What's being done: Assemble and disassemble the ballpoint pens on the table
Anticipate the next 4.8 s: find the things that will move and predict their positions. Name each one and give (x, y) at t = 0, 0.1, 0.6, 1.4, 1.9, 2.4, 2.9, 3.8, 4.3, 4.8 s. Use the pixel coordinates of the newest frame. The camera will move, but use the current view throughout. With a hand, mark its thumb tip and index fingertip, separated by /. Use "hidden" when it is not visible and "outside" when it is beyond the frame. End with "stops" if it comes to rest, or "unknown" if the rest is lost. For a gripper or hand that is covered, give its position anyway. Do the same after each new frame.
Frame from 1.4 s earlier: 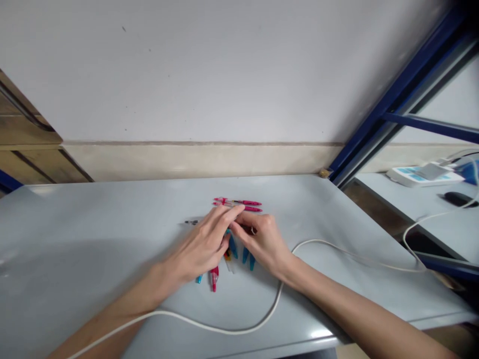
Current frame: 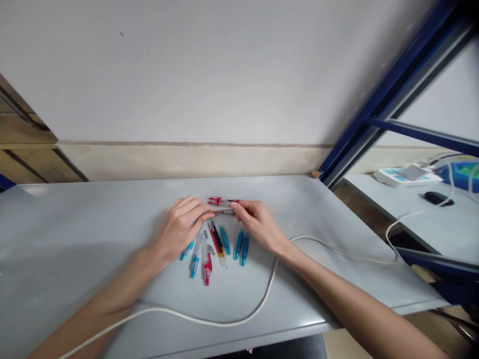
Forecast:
black pen grip section: (230, 212) (229, 213) (243, 203) (242, 216) stops
clear pen barrel with blue clip: (187, 250) (187, 250) (187, 250) (187, 250) (187, 250) (188, 232) (189, 217) (201, 211) hidden hidden
black ink refill: (217, 237) (217, 237) (217, 237) (217, 237) (217, 237) (210, 229) (208, 207) (216, 207) (216, 208) hidden
left hand: (212, 213)/(212, 215) (213, 214)/(213, 215) (204, 206)/(212, 202) (196, 216)/(199, 217) (196, 225)/(188, 230) (201, 225)/(194, 229) (202, 216)/(198, 221) (211, 214)/(215, 212) (210, 212)/(212, 219) (204, 206)/(205, 214)
right hand: (231, 203)/(243, 221) (231, 203)/(246, 221) (250, 195)/(255, 207) (245, 222)/(248, 221) (222, 234)/(223, 237) (215, 229)/(220, 231) (218, 212)/(223, 222) (224, 202)/(226, 207) (221, 205)/(219, 220) (208, 249)/(216, 261)

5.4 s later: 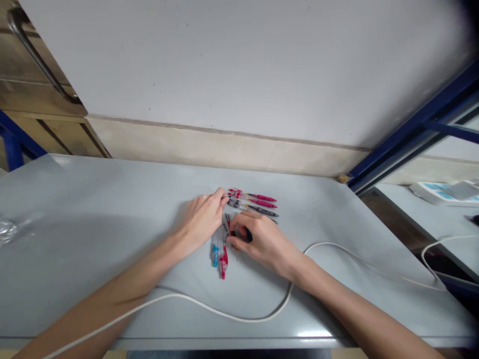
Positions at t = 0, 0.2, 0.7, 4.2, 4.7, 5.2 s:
left hand: (225, 199)/(224, 204) (224, 199)/(223, 205) (223, 200)/(224, 203) (234, 210)/(235, 212) (233, 210)/(235, 211) (228, 203)/(230, 206)

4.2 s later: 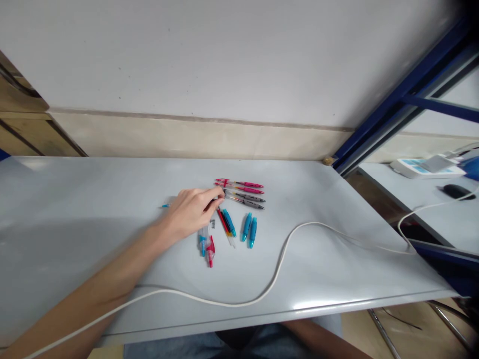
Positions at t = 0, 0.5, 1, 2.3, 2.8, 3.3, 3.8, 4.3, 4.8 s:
clear pen barrel with blue clip: (165, 206) (164, 207) (159, 205) (160, 208) (168, 207) (171, 208) (168, 207) (173, 204) (185, 193)
blue pen grip section: (253, 232) (253, 232) (253, 232) (253, 236) (246, 190) (239, 188) (235, 188) (225, 194) (228, 192)
left hand: (219, 200)/(221, 201) (219, 199)/(221, 201) (213, 193)/(216, 196) (212, 192)/(212, 197) (220, 197)/(222, 201) (224, 200)/(227, 201) (221, 196)/(223, 197) (224, 198)/(227, 193) (209, 201)/(239, 182)

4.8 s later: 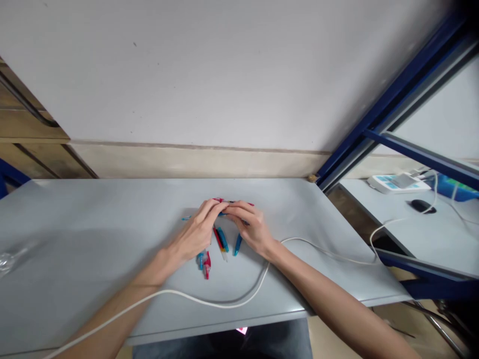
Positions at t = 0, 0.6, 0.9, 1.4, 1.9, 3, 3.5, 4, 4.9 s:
clear pen barrel with blue clip: (186, 217) (211, 213) (209, 210) (216, 214) (212, 212) (215, 216) (217, 211) (219, 213) (226, 218)
blue pen grip section: (222, 214) (219, 211) (217, 211) (224, 214) (222, 212) (222, 215) (229, 212) (230, 215) (241, 222)
left hand: (206, 222)/(230, 206) (209, 214)/(222, 203) (210, 212)/(212, 209) (219, 217)/(222, 213) (214, 214)/(218, 211) (217, 219)/(217, 215) (212, 211)/(213, 213) (213, 213)/(213, 216) (211, 211)/(221, 208)
right hand: (232, 214)/(221, 213) (234, 213)/(222, 212) (232, 214)/(221, 212) (231, 211)/(229, 218) (227, 214)/(224, 215) (230, 213)/(230, 221) (234, 205)/(245, 222) (233, 207)/(247, 224) (240, 227)/(256, 228)

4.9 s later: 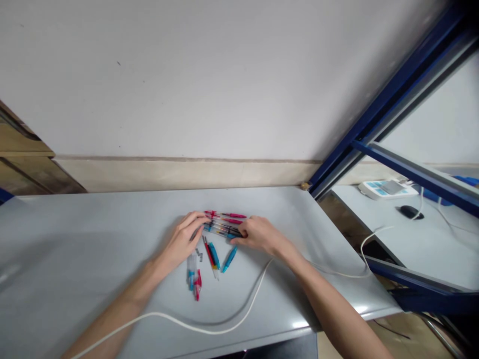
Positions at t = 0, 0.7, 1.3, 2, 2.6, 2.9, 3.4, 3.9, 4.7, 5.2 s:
clear pen barrel with blue clip: (218, 232) (215, 229) (206, 230) stops
clear pen barrel with blue clip: (191, 275) (191, 275) (191, 279) (181, 238) (187, 238) (188, 235) (191, 231) (198, 238) (207, 231) hidden
blue pen grip section: (233, 236) (231, 243) hidden hidden (230, 247) stops
red ink refill: (210, 255) (210, 255) (210, 255) hidden hidden hidden (215, 242) (217, 224) (221, 220) (211, 230)
left hand: (202, 227)/(212, 223) (202, 225)/(210, 219) (192, 253)/(188, 260) (187, 230)/(192, 223) (195, 225)/(204, 217) (195, 223)/(204, 215) (199, 222)/(203, 218) (207, 231)/(210, 227) (207, 232)/(210, 232) (207, 231)/(212, 233)
right hand: (232, 241)/(248, 242) (230, 239)/(238, 245) (215, 248)/(218, 250) (210, 248)/(212, 249) (207, 248)/(210, 247) (210, 248)/(212, 245) (214, 242)/(214, 242) (216, 229)/(217, 234) (225, 217)/(230, 215) (214, 232)/(213, 230)

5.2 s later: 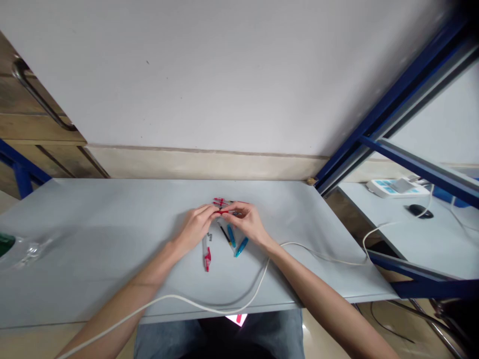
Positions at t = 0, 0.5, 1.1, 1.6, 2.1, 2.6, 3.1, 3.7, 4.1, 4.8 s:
clear pen barrel with blue clip: hidden hidden hidden hidden (222, 214) (221, 214) (207, 220) (189, 228) (185, 227) (223, 218)
blue pen grip section: (241, 246) (241, 246) (241, 246) (241, 246) (241, 246) (241, 246) (241, 246) (241, 246) (240, 248) (237, 204)
small metal pen spring: (210, 237) (210, 237) (210, 237) (220, 220) (229, 215) (225, 215) hidden hidden hidden hidden
left hand: (218, 213)/(221, 216) (215, 214)/(218, 218) (207, 207)/(210, 212) (211, 214)/(218, 212) (216, 217)/(223, 216) (217, 216)/(223, 215) (224, 223)/(222, 223) (229, 229)/(227, 229) (228, 224)/(227, 230) (221, 218)/(220, 224)
right hand: (224, 213)/(223, 213) (225, 210)/(226, 214) (213, 238)/(213, 230) (222, 223)/(221, 219) (230, 207)/(230, 205) (229, 209)/(229, 206) (223, 216)/(225, 224) (230, 226)/(234, 239) (243, 247)/(238, 244) (237, 199)/(237, 203)

